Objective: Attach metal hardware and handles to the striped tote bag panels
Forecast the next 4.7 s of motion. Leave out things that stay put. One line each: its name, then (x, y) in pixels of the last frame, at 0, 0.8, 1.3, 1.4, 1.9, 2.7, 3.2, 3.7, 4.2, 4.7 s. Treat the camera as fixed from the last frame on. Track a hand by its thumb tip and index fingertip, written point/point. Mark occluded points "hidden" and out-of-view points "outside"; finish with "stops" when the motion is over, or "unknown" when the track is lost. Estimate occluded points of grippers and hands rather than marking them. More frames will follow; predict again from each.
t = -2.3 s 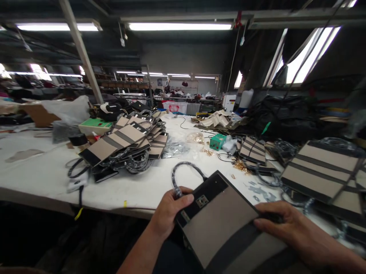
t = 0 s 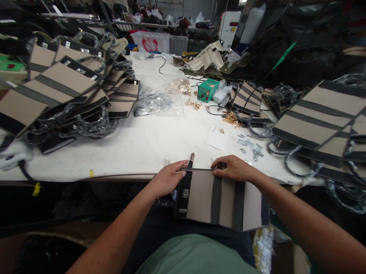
beige tote bag with dark stripes: (220, 199) (219, 204) (218, 205) (216, 205) (212, 198) (211, 199) (213, 202) (210, 202) (213, 206) hidden
utility knife with tape-wrapped handle: (221, 165) (197, 170) (198, 165) (197, 164) (206, 164) (188, 172) (199, 171) (190, 161) (195, 165) (185, 164)
left hand: (186, 173)/(190, 162) (183, 170)/(183, 162) (186, 176)/(187, 168) (186, 176)/(187, 169) (186, 174)/(187, 169) (182, 176)/(183, 168) (183, 169)/(179, 177) (185, 167)/(179, 175) (186, 172)/(180, 179) unknown
right hand: (215, 173)/(213, 170) (194, 171)/(188, 168) (192, 168)/(189, 164) (193, 168)/(188, 165) (221, 145)/(219, 158) (182, 167)/(185, 178) (196, 163)/(196, 176) (184, 150)/(188, 164) (189, 155)/(193, 167) (171, 161)/(181, 173)

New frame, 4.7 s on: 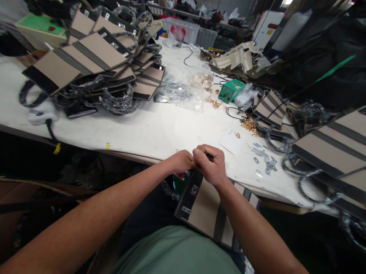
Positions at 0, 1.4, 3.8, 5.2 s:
beige tote bag with dark stripes: hidden (222, 205) (211, 207) (213, 206)
utility knife with tape-wrapped handle: (208, 157) (233, 166) (211, 154) (221, 163)
right hand: (195, 151)/(201, 165) (235, 153)/(232, 166) (202, 147)/(207, 161) (219, 154)/(218, 167)

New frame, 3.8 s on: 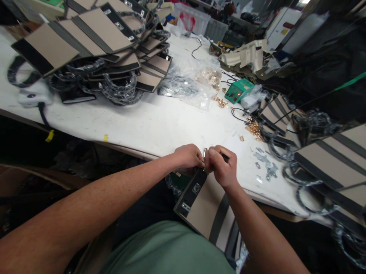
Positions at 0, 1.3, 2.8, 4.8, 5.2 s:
beige tote bag with dark stripes: (212, 212) (213, 211) (219, 209) (216, 204) (218, 214)
utility knife with tape-wrapped handle: (219, 158) (227, 170) (230, 152) (235, 158) (235, 158)
left hand: (203, 167)/(200, 166) (204, 166)/(202, 166) (207, 166)/(203, 165) (208, 174)/(205, 169) (207, 168)/(204, 166)
right hand: (210, 150)/(213, 165) (229, 160)/(225, 173) (232, 156)/(233, 147) (218, 172)/(215, 169) (219, 179)/(215, 176)

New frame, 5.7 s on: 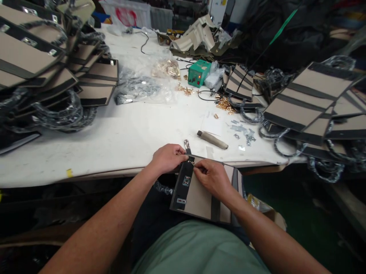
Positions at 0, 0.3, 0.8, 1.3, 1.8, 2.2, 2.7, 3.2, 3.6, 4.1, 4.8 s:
beige tote bag with dark stripes: (205, 193) (202, 190) (201, 186) (204, 186) (204, 184) (203, 183) (200, 182) (200, 184) (198, 184) (198, 184) (194, 184)
right hand: (197, 168)/(195, 171) (195, 167)/(193, 171) (194, 166)/(193, 169) (196, 166)/(195, 171) (196, 165)/(194, 168) (196, 166)/(193, 169) (192, 164)/(190, 168) (190, 165)/(190, 169) (192, 164)/(191, 168) (190, 165)/(189, 167) (182, 160)/(185, 165)

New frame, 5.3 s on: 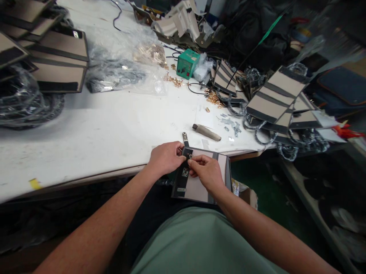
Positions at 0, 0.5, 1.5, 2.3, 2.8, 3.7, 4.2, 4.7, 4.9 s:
left hand: (182, 157)/(183, 153) (186, 156)/(184, 154) (188, 152)/(182, 156) (186, 149)/(181, 154) (186, 150)/(182, 154) (185, 149)/(181, 154) (186, 149)/(182, 154) (184, 151)/(181, 155) (186, 149)/(182, 155)
right hand: (187, 161)/(189, 163) (192, 158)/(193, 162) (196, 151)/(194, 153) (194, 149)/(193, 153) unknown

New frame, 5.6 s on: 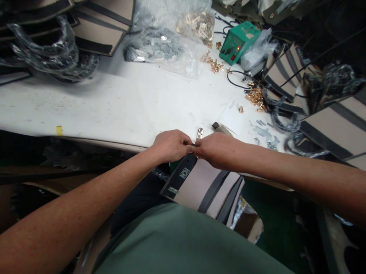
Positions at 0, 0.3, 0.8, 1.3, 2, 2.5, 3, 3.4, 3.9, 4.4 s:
beige tote bag with dark stripes: (204, 187) (202, 189) (206, 190) (208, 194) (205, 194) (206, 194) (201, 191) (200, 191) (200, 190) (206, 197)
right hand: (204, 154)/(198, 158) (206, 161)/(204, 164) (202, 169)/(203, 173) (199, 162)/(198, 173) (197, 171)/(195, 177) (193, 166)/(192, 168) (194, 161)/(192, 168) (192, 163)/(190, 176) (190, 187)/(188, 186) (224, 143)/(218, 135)

